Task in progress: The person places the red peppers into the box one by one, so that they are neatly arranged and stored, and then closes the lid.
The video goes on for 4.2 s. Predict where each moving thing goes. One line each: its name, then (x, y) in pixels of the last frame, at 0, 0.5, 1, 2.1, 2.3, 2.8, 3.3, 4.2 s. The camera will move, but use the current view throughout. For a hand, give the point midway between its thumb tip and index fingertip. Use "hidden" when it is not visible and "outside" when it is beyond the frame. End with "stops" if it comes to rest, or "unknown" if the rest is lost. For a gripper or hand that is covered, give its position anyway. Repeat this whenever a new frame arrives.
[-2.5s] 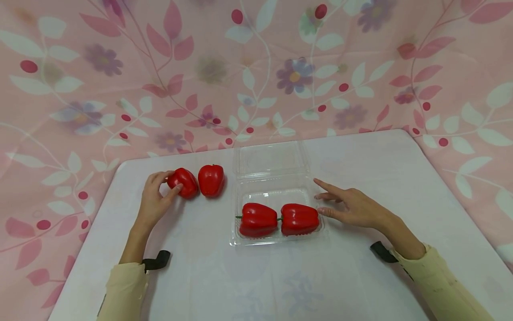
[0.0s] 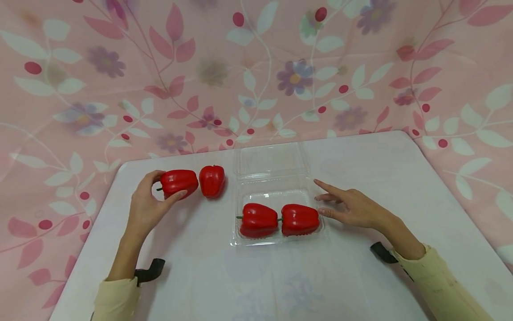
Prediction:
red bell pepper: (180, 184) (186, 182) (202, 181) (238, 181) (244, 181) (255, 184) (267, 186) (284, 189)
left hand: (170, 183) (178, 182) (195, 181) (232, 181) (237, 182) (248, 184) (260, 188) (279, 190)

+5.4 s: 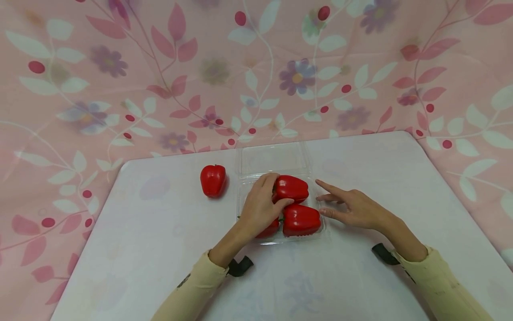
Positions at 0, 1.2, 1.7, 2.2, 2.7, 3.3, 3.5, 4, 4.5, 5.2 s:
left hand: (285, 191) (284, 192) (284, 193) (289, 190) (288, 192) (287, 194) (286, 192) (279, 189) (263, 187) (238, 182)

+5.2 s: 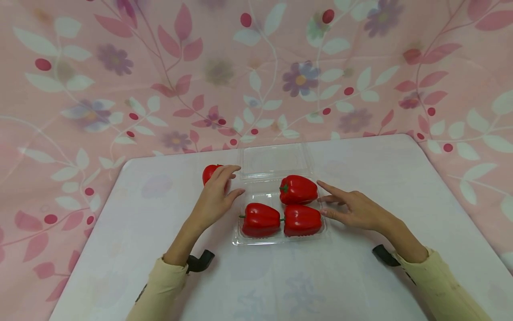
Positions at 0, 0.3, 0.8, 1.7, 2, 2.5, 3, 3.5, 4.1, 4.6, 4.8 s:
left hand: (240, 181) (232, 180) (221, 178) (209, 171) (208, 171) (208, 171) (208, 174) (210, 177) (208, 184) stops

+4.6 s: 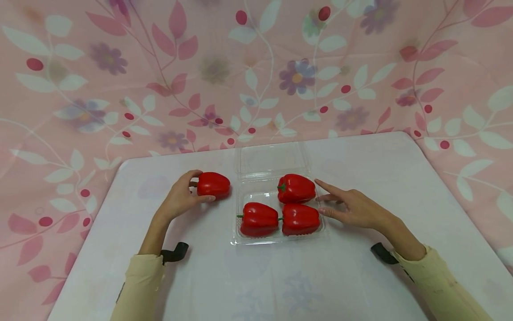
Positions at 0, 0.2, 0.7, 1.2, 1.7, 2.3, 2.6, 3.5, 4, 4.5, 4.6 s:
red bell pepper: (213, 185) (212, 185) (209, 182) (214, 177) (232, 177) (247, 180) (251, 182) (260, 186) stops
left hand: (205, 185) (205, 186) (200, 183) (205, 178) (222, 179) (239, 182) (243, 184) (251, 188) stops

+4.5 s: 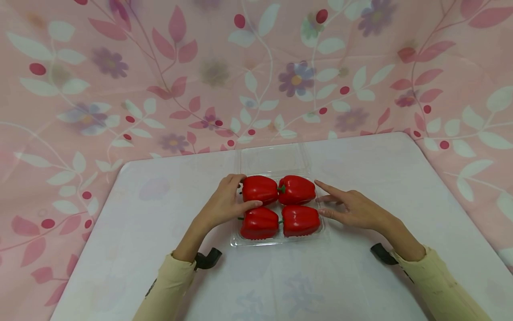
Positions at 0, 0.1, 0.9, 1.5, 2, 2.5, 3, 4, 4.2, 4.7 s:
clear plastic box with hinged lid: (273, 160) (273, 160) (273, 160) (273, 160) (272, 160) (273, 151) (273, 145) (278, 180) (278, 192) (279, 202)
left hand: (252, 192) (252, 191) (233, 169) (230, 166) (232, 166) (231, 163) (231, 163) (227, 182) (229, 188) (230, 196)

